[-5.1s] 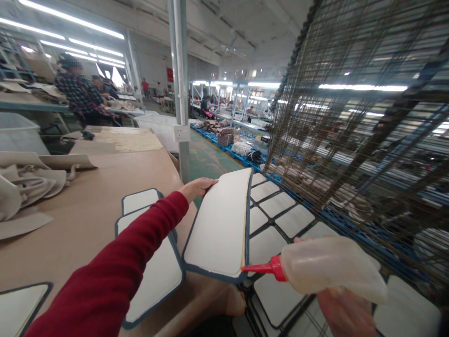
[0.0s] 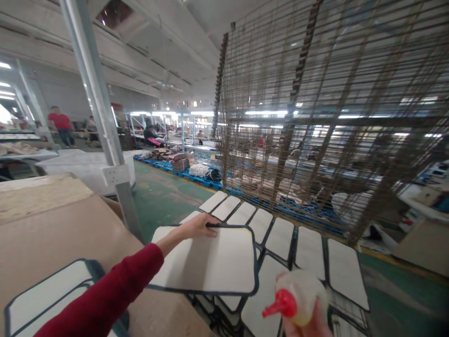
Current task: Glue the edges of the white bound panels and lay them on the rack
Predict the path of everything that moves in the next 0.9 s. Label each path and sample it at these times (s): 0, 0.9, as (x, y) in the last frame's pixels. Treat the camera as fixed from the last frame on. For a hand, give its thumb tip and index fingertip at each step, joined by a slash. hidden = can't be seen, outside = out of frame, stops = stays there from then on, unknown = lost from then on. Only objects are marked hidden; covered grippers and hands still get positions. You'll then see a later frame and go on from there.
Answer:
white panel with dark binding: (205, 260) (199, 280)
left hand: (217, 237)/(214, 236) (215, 244)/(214, 246)

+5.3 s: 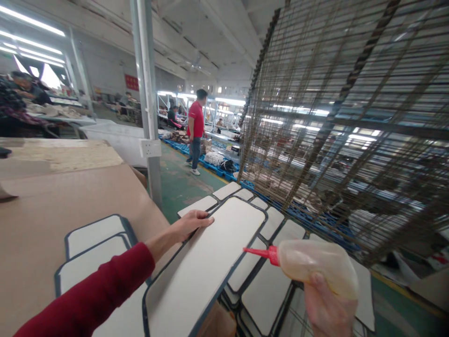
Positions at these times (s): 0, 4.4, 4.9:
glue squeeze bottle with red nozzle: (312, 265) (272, 267) (267, 255)
white panel with dark binding: (207, 267) (222, 249) (225, 248)
left hand: (218, 221)/(214, 225) (223, 219)/(229, 213) (228, 223)/(234, 214)
right hand: (311, 267)/(328, 249) (277, 271)/(291, 251) (268, 255)/(288, 241)

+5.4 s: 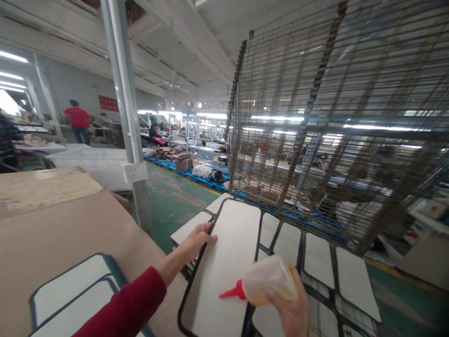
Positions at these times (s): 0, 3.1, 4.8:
white panel with dark binding: (224, 267) (323, 336) hidden
left hand: (220, 241)/(225, 230) (300, 308)/(307, 306) outside/(57, 321)

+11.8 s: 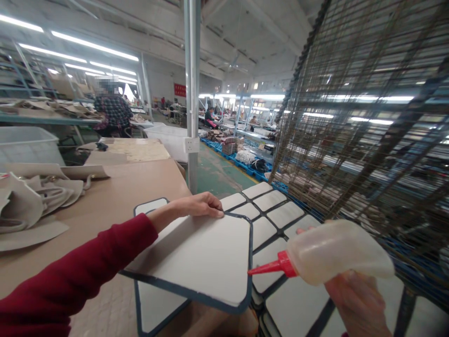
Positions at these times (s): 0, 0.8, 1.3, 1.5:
glue squeeze bottle with red nozzle: hidden hidden (334, 256) (332, 245)
white panel with dark binding: (196, 253) (190, 245) (188, 249) (194, 250)
left hand: (228, 217)/(218, 221) (222, 210)/(212, 213) (216, 204)/(209, 207) (215, 204)/(209, 208)

